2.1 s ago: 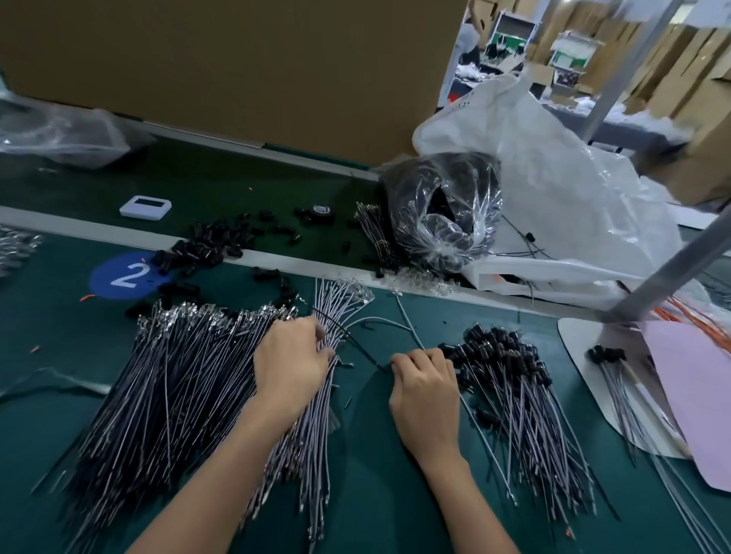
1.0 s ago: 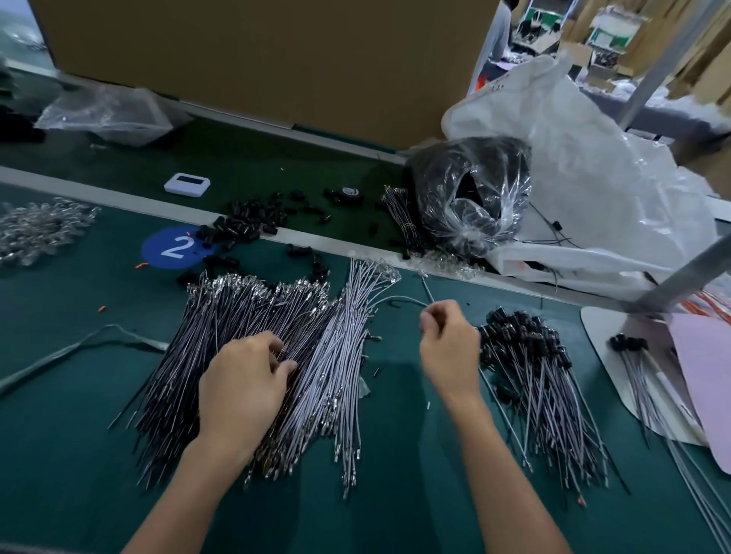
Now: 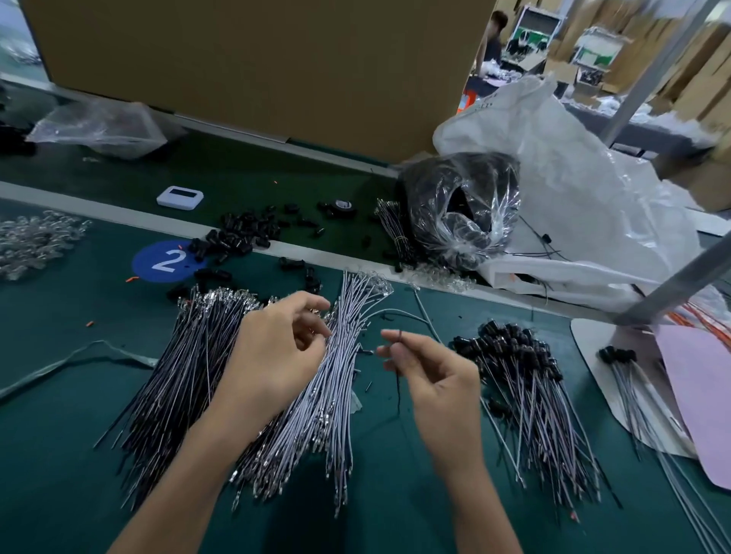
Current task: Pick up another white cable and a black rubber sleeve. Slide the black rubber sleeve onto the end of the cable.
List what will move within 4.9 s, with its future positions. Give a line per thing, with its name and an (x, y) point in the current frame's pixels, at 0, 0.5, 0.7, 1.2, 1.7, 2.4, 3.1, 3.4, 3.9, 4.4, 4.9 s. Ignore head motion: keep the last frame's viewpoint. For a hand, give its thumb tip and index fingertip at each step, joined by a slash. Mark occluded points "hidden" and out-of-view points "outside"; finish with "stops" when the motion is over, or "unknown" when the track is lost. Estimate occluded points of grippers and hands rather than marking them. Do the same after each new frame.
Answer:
thin black wire: (399, 375) (457, 417) (423, 437) (396, 437) (402, 432) (422, 436) (385, 390) (394, 393) (456, 362) stops
thin white cable: hidden hidden hidden hidden hidden (362, 392) (384, 384) (390, 381) (460, 355) (452, 371) (452, 367)
black rubber sleeve: hidden hidden hidden hidden hidden hidden hidden hidden hidden (397, 266) (395, 237)
left hand: (321, 333)/(335, 302) (343, 372)/(332, 327) (324, 354)/(339, 359) (360, 369)/(342, 370) (330, 364)/(331, 358) (352, 353)/(344, 368) (387, 353)/(387, 346) (395, 363)/(399, 352) (420, 370)/(424, 359) (378, 267)/(402, 257) (402, 237)/(403, 240)
right hand: (391, 346)/(383, 332) (455, 346)/(450, 346) (401, 381)/(400, 388) (381, 378)/(378, 387) (395, 373)/(390, 383) (415, 378)/(409, 386) (392, 339)/(385, 337) (388, 340)/(382, 341) (458, 342)/(455, 341) (450, 371)/(449, 370) (454, 368)/(452, 370)

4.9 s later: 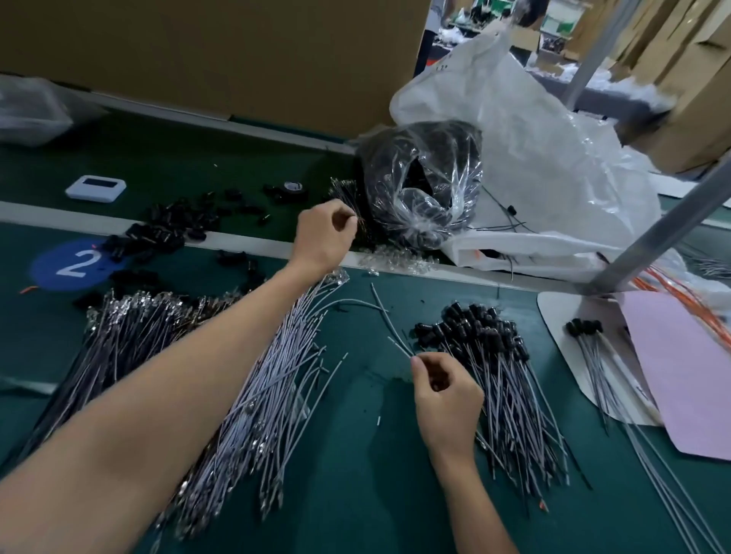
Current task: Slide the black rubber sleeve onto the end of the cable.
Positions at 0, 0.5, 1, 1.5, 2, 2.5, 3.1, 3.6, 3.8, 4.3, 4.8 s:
thin black wire: (411, 354) (402, 355) (393, 364) (396, 370) (393, 376) (404, 361) (404, 365) (375, 373) (375, 373) (323, 337) (407, 392)
thin white cable: (411, 359) (401, 359) (391, 366) (394, 372) (392, 378) (401, 364) (400, 368) (375, 375) (375, 375) (327, 341) (417, 413)
black rubber sleeve: (344, 219) (322, 349) (323, 346) (332, 350) (349, 367) (331, 344) (340, 350) (351, 366) (350, 367) (377, 355) (451, 340)
left hand: (351, 218)/(353, 222) (322, 356)/(327, 342) (319, 350)/(327, 337) (327, 354)/(334, 337) (347, 372)/(353, 354) (323, 348)/(332, 336) (331, 354)/(339, 338) (343, 364)/(351, 364) (343, 362)/(350, 362) (254, 317)/(267, 326) (314, 372)/(341, 344)
right hand: (414, 359)/(412, 362) (405, 355)/(402, 359) (373, 351)/(372, 357) (373, 353)/(374, 360) (364, 358)/(364, 366) (386, 352)/(379, 343) (381, 354)/(376, 346) (352, 372)/(351, 355) (353, 370)/(353, 361) (380, 361)/(378, 357) (455, 337)/(438, 345)

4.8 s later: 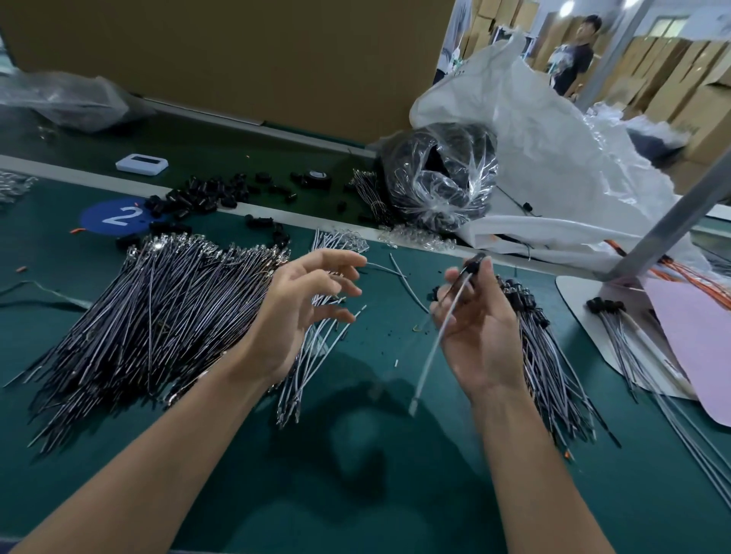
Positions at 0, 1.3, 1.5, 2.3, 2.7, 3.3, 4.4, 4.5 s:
thin black wire: (427, 319) (389, 354) stops
thin white cable: (437, 339) (387, 351) (387, 351) (393, 355) (391, 357) (387, 359) (390, 357) (393, 356)
black rubber sleeve: (472, 265) (360, 289) (360, 289) (363, 286) (362, 288) (362, 294) (371, 292) (374, 285)
left hand: (339, 287)/(365, 268) (354, 273)/(358, 263) (350, 274)/(358, 265) (354, 273)/(361, 263) (354, 275)/(362, 264) (356, 277)/(366, 276) (367, 284)/(374, 269) (378, 302)/(381, 273)
right hand: (476, 261)/(458, 271) (361, 310)/(358, 309) (362, 308)/(359, 309) (365, 307)/(369, 312) (363, 309)/(369, 317) (359, 312)/(362, 312) (367, 305)/(365, 306) (372, 304)/(368, 304)

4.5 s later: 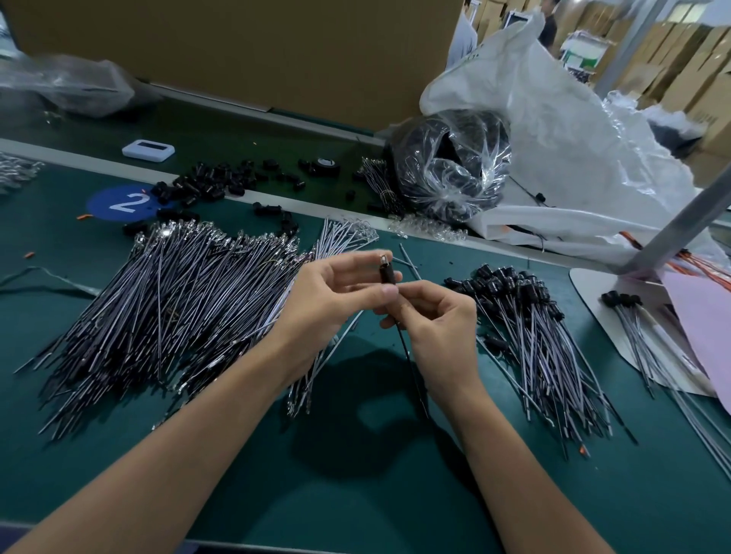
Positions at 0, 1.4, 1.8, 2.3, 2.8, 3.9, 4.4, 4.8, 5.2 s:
thin black wire: (405, 347) (374, 333) (366, 359) (354, 361) (341, 333) (326, 349) (328, 350) (321, 346) (325, 345)
thin white cable: (405, 347) (380, 324) (368, 340) (357, 359) (334, 349) (326, 355) stops
black rubber sleeve: (387, 274) (359, 247) (348, 248) (382, 277) (373, 262) (391, 290) (395, 293) (387, 284) (391, 286)
small clear plastic cap: hidden hidden hidden hidden (407, 224) (400, 289) (402, 291) (395, 284) (398, 283)
left hand: (391, 292)/(394, 262) (372, 264)/(376, 250) (362, 263)/(368, 254) (394, 294)/(398, 286) (381, 276)/(380, 267) (384, 295)/(390, 286) (390, 295)/(395, 287) (381, 288)/(390, 279) (386, 291)/(395, 279)
right hand: (384, 294)/(380, 293) (356, 298)/(358, 305) (381, 273)/(364, 315) (414, 233)/(404, 226) (417, 232)/(408, 226) (399, 295)/(397, 282) (400, 300)/(403, 277) (394, 296)/(390, 273) (391, 295)/(394, 275)

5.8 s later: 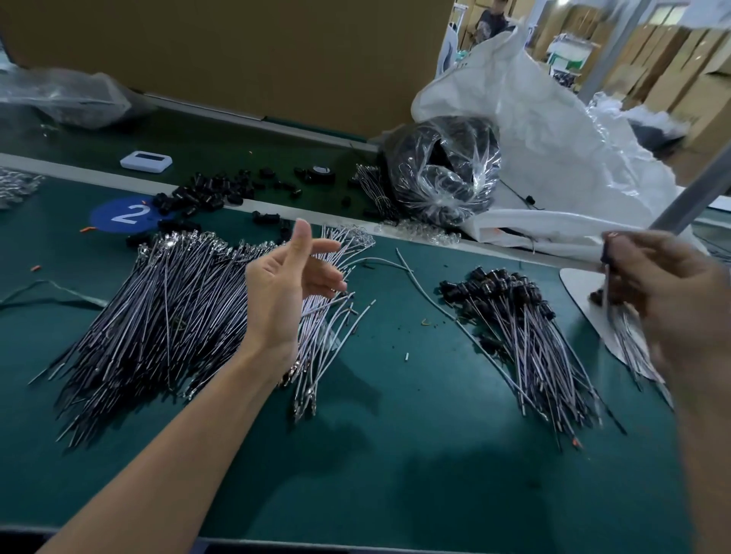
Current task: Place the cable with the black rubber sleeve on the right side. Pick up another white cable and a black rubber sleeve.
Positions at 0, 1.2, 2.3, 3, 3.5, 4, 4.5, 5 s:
thin white cable: hidden (399, 302) (408, 263) (388, 274) (413, 280) (413, 282) (413, 282) (421, 273)
thin black wire: hidden hidden (377, 236) (382, 273) (409, 282) (407, 283) (408, 282) (417, 276)
left hand: (302, 225)/(339, 245) (269, 227)/(274, 227) (330, 221)/(352, 224) (374, 233)/(369, 229) (303, 207)/(305, 200) (291, 223)/(286, 223) (281, 216)/(272, 219) (325, 226)/(335, 216)
right hand: (624, 237)/(612, 232) (395, 282)/(395, 287) (408, 261)/(403, 257) (387, 278)/(381, 277) (411, 282)/(404, 281) (411, 282)/(404, 280) (409, 281)/(402, 281) (416, 267)/(412, 268)

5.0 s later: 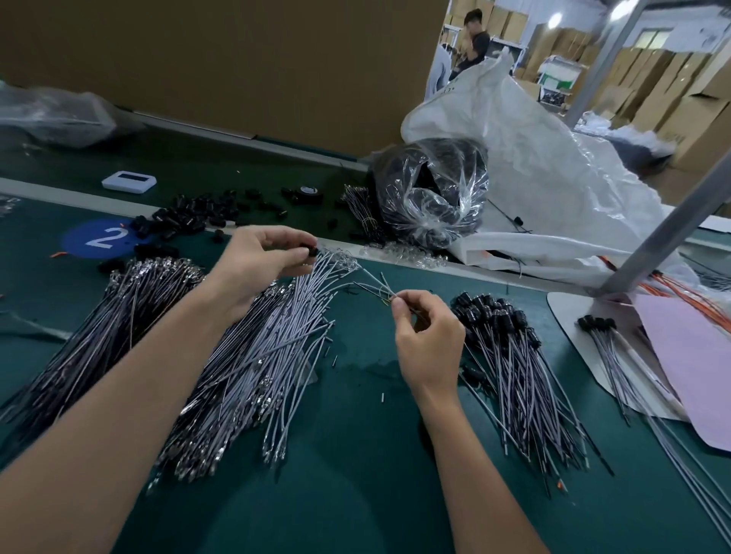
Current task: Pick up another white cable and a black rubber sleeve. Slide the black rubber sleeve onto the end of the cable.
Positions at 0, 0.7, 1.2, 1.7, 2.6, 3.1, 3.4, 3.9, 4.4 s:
thin white cable: (402, 303) (405, 299) (402, 303) (395, 305) (388, 311) (376, 316) (399, 306) (398, 311) (398, 313)
thin black wire: (397, 306) (398, 304) (395, 306) (390, 305) (386, 317) (380, 321) (396, 322) stops
black rubber sleeve: (311, 251) (337, 272) (333, 274) (340, 288) (356, 306) (354, 307) (337, 290) stops
left hand: (304, 254)/(314, 244) (334, 283)/(339, 266) (333, 285)/(340, 265) (342, 299)/(349, 275) (356, 318)/(357, 297) (355, 320)/(357, 297) (337, 301)/(336, 280) stops
right hand: (397, 297)/(392, 298) (401, 291)/(395, 292) (397, 297)/(391, 297) (388, 300)/(384, 300) (376, 305)/(370, 309) (369, 307)/(365, 315) (394, 303)/(388, 294) (392, 306)/(385, 300) (390, 307)/(385, 301)

